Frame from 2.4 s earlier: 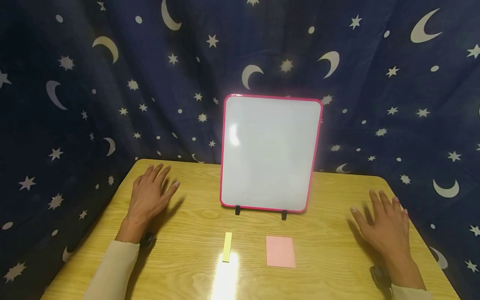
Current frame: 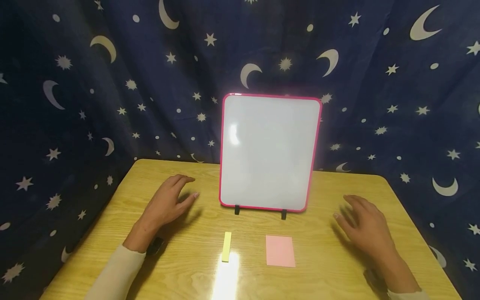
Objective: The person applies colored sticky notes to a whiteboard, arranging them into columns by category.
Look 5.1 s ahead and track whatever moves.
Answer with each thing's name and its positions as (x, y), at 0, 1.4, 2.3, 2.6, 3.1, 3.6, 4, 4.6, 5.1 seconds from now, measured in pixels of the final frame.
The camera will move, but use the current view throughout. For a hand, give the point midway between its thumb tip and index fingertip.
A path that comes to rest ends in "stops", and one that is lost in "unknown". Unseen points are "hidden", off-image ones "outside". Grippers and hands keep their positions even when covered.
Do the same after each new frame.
left hand: (196, 188) (224, 210) (243, 224) (249, 228) (258, 236) (262, 245) (265, 251) (272, 255) (274, 259)
right hand: (343, 208) (318, 219) (308, 225) (303, 228) (292, 235) (286, 242) (283, 251) (284, 256) (284, 258)

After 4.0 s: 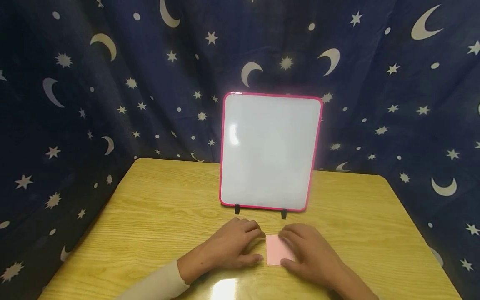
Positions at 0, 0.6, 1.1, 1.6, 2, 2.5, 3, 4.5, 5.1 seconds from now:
left hand: (265, 250) (272, 254) (274, 258) (274, 258) (275, 261) (274, 256) (273, 253) (280, 279) (280, 272)

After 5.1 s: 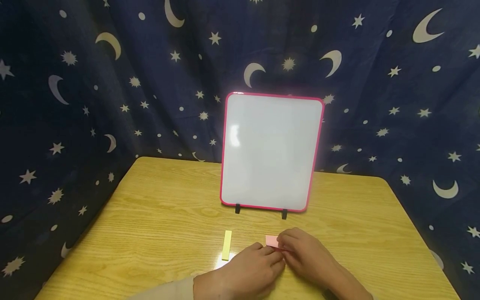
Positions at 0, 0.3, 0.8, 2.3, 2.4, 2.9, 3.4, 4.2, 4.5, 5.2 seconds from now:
pink square sticky note: (277, 242) (277, 242) (276, 242) (277, 241) (277, 240) (277, 238) (277, 235) (277, 232) (277, 231) (277, 222)
right hand: (283, 250) (282, 250) (283, 250) (285, 246) (285, 245) (285, 243) (285, 240) (286, 234) (286, 233) (285, 224)

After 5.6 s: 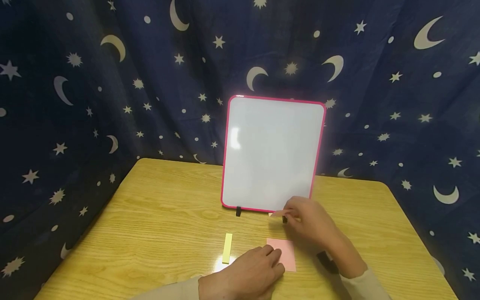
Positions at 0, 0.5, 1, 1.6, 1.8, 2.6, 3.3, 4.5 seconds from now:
pink square sticky note: (281, 214) (283, 203) (284, 195) (288, 184) (289, 182) (298, 170) (297, 160) (294, 148)
left hand: (274, 279) (274, 280) (274, 278) (266, 234) (254, 214) (221, 175) (224, 181) (225, 184)
right hand: (289, 217) (293, 207) (296, 198) (300, 187) (301, 184) (307, 172) (306, 160) (302, 149)

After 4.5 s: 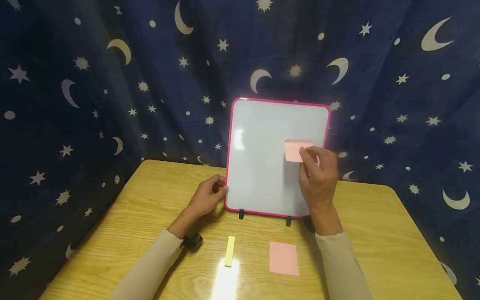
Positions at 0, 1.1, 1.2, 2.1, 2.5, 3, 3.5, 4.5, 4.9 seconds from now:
right hand: (305, 152) (304, 147) (304, 147) (302, 149) (302, 151) (299, 153) (292, 155) (293, 158) (294, 159)

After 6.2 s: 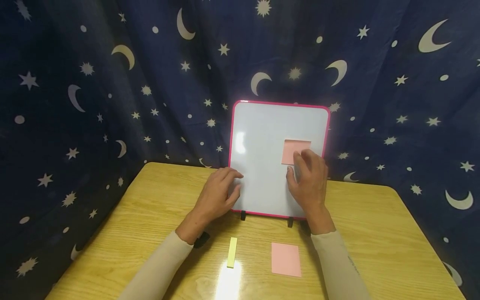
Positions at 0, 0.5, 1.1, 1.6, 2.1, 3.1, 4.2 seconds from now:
left hand: (241, 182) (259, 173) (276, 163) (283, 158) (286, 156) (304, 153) (304, 154)

